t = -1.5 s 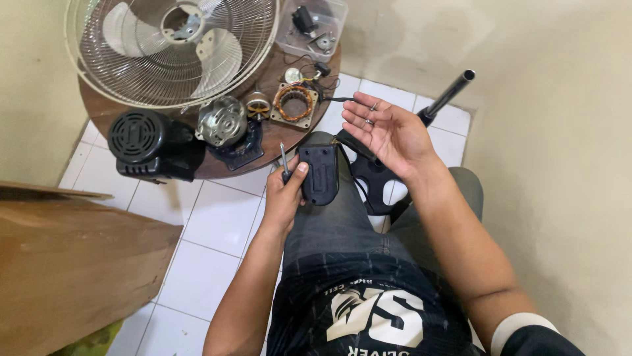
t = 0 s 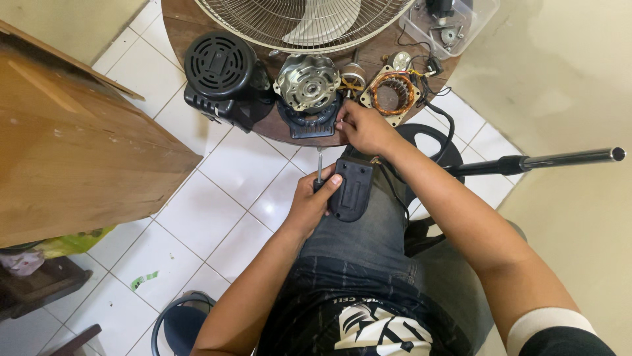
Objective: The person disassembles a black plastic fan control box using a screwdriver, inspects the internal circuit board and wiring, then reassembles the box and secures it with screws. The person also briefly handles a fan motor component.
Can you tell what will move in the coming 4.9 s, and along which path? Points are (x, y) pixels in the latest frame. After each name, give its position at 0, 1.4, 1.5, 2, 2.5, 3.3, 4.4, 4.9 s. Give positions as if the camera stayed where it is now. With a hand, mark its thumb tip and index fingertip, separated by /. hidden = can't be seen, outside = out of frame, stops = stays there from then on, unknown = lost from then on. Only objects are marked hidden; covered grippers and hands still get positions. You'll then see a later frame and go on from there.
black plastic fan control box: (351, 190) (458, 224) (472, 235) (499, 260) (503, 263) (499, 270) (512, 257) (528, 252)
black-handled screwdriver: (319, 175) (426, 197) (440, 205) (477, 227) (483, 231) (487, 234) (481, 224) (484, 230)
small metal screw: hidden hidden hidden (553, 263) (596, 285) (559, 260) (524, 232) hidden
left hand: (340, 177)/(347, 164) (458, 210)/(453, 190) (473, 221)/(469, 202) (505, 248)/(506, 232) (512, 252)/(512, 235) (514, 256)/(515, 244) (512, 241)/(514, 225) (513, 250)/(513, 212)
right hand: (339, 126)/(342, 119) (572, 217)/(570, 212) (586, 235)/(581, 226) (573, 282)/(561, 269) (604, 294)/(608, 285) (567, 285)/(565, 269) (535, 270)/(572, 246) (532, 264)/(581, 235)

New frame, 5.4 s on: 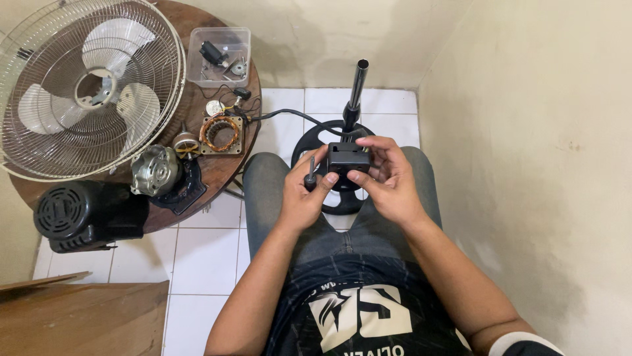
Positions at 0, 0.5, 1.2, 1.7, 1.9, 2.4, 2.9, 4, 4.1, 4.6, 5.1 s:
black plastic fan control box: (348, 164) (349, 166) (346, 170) (345, 170) (348, 168) (345, 151) (355, 123) (362, 98) (364, 96) stops
black-handled screwdriver: (311, 176) (313, 178) (308, 181) (314, 176) (317, 172) (309, 152) (317, 125) (340, 114) (342, 114) (346, 110) (344, 106)
left hand: (336, 175)/(328, 148) (336, 175)/(329, 149) (336, 180)/(328, 157) (344, 178)/(336, 151) (343, 174)/(337, 147) (343, 154)/(336, 142) (349, 125)/(343, 111) (340, 127)/(341, 103) (347, 123)/(339, 107) (348, 127)/(340, 115) (341, 116)/(330, 112)
right hand: (351, 175)/(360, 143) (353, 177)/(363, 151) (349, 179)/(343, 150) (348, 182)/(343, 156) (347, 178)/(344, 152) (347, 158)/(344, 133) (354, 129)/(353, 108) (360, 95)/(371, 69) (363, 93)/(373, 70) (364, 90)/(378, 72) (363, 89)/(387, 78)

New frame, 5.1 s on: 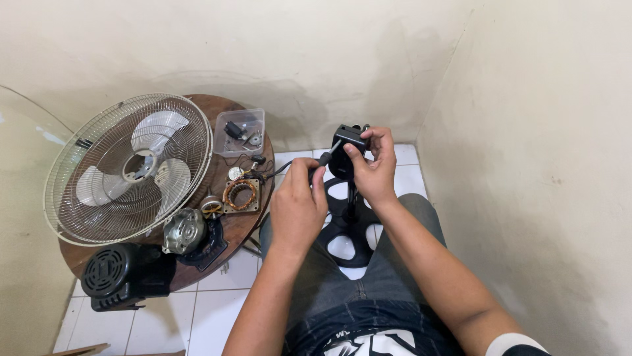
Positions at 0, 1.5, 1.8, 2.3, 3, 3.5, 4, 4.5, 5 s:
black plastic fan control box: (348, 148) (343, 150) (342, 148) (337, 151) (335, 180) (333, 193) (331, 193) stops
black-handled screwdriver: (324, 160) (320, 162) (318, 166) (316, 178) (303, 181) (306, 187) (305, 185) stops
left hand: (322, 168)/(313, 165) (317, 174)/(314, 161) (313, 181)/(307, 168) (310, 192)/(307, 175) (324, 190)/(313, 174) (327, 199)/(313, 179) (321, 197)/(313, 177) (320, 190)/(314, 175) (324, 196)/(317, 179)
right hand: (346, 145)/(363, 135) (342, 147)/(359, 138) (340, 150)/(355, 128) (336, 155)/(347, 137) (336, 182)/(338, 157) (335, 197)/(332, 175) (328, 199)/(327, 180) (327, 197)/(337, 165) (329, 197)/(337, 169)

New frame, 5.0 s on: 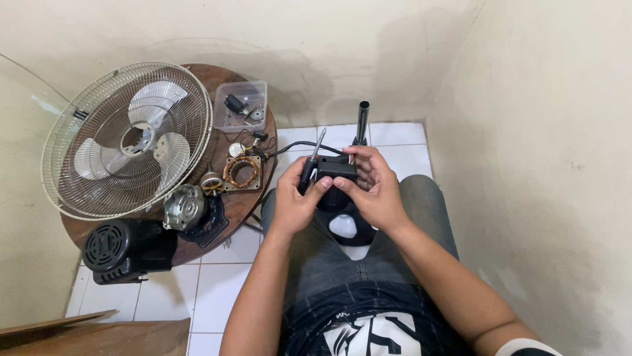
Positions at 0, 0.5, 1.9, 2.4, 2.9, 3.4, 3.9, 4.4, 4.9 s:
black plastic fan control box: (336, 175) (337, 182) (341, 187) (344, 191) (346, 185) (338, 178) (343, 159) (346, 152) (350, 146)
black-handled screwdriver: (310, 164) (310, 168) (311, 179) (315, 185) (321, 178) (313, 161) (317, 180) (319, 177) (322, 173)
left hand: (331, 180)/(324, 161) (331, 186)/(324, 165) (331, 202)/(324, 172) (324, 205)/(327, 175) (334, 200)/(332, 167) (316, 166)/(315, 150) (318, 190)/(313, 175) (321, 183)/(314, 170) (322, 176)/(310, 174)
right hand: (337, 182)/(346, 152) (352, 199)/(353, 153) (341, 202)/(339, 173) (341, 202)/(345, 175) (344, 197)/(351, 168) (343, 176)/(347, 158) (347, 160)/(358, 145) (348, 155)/(363, 137) (351, 150)/(365, 128)

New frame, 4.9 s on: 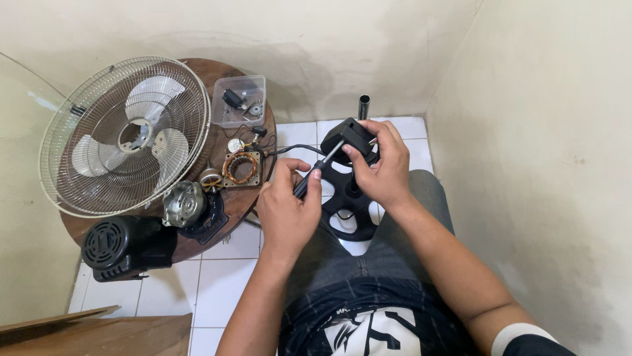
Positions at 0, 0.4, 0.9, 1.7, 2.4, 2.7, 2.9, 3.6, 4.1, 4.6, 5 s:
black plastic fan control box: (346, 141) (344, 139) (342, 133) (342, 132) (346, 125) (349, 122) (350, 121) (350, 118) (348, 127) (344, 136) (345, 137)
black-handled screwdriver: (318, 169) (320, 166) (315, 158) (319, 157) (321, 154) (321, 153) (322, 153) (318, 150) (318, 150) (324, 148) (324, 148)
left hand: (317, 172)/(306, 170) (317, 180)/(309, 165) (306, 175)/(294, 160) (312, 176)/(307, 166) (311, 172)/(309, 155) (312, 176)/(305, 160) (312, 172)/(305, 163) (307, 171)/(290, 156) (306, 166)/(296, 154) (319, 166)/(318, 149) (315, 162)/(316, 146)
right hand: (347, 146)/(360, 123) (346, 144)/(355, 118) (341, 140)/(354, 113) (342, 139)/(350, 112) (345, 133)/(356, 105) (346, 131)/(359, 103) (347, 129)/(360, 102) (348, 127)/(362, 100) (346, 129)/(358, 107) (343, 135)/(354, 113) (346, 134)/(355, 113)

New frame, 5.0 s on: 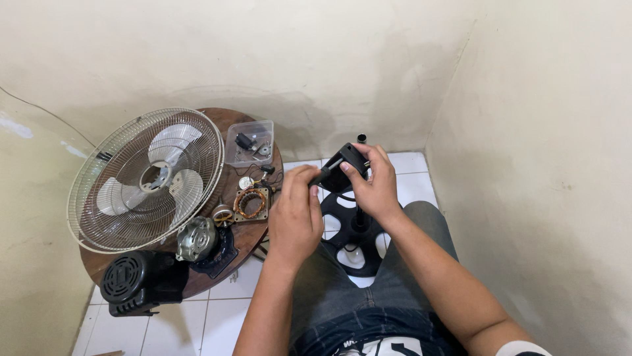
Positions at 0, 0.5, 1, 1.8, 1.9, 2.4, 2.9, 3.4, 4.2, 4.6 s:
black plastic fan control box: (344, 166) (347, 162) (347, 160) (350, 154) (350, 155) (349, 156) (350, 153) (345, 145) (334, 172) (335, 170)
black-handled screwdriver: (323, 174) (326, 173) (323, 174) (323, 179) (321, 178) (321, 176) (321, 174) (315, 171) (308, 177) (315, 181)
left hand: (315, 187)/(315, 172) (322, 190)/(318, 181) (314, 187)/(317, 178) (311, 192)/(308, 190) (309, 195)/(303, 183) (312, 194)/(308, 182) (310, 189)/(307, 178) (305, 188)/(299, 178) (297, 186)/(298, 179) (307, 191)/(305, 183)
right hand: (344, 164)/(352, 145) (347, 161)/(358, 143) (345, 161)/(356, 142) (347, 160)/(359, 137) (347, 159)/(359, 138) (347, 160)/(359, 139) (349, 158)/(360, 136) (341, 152)/(350, 129) (345, 163)/(343, 151) (346, 163)/(344, 142)

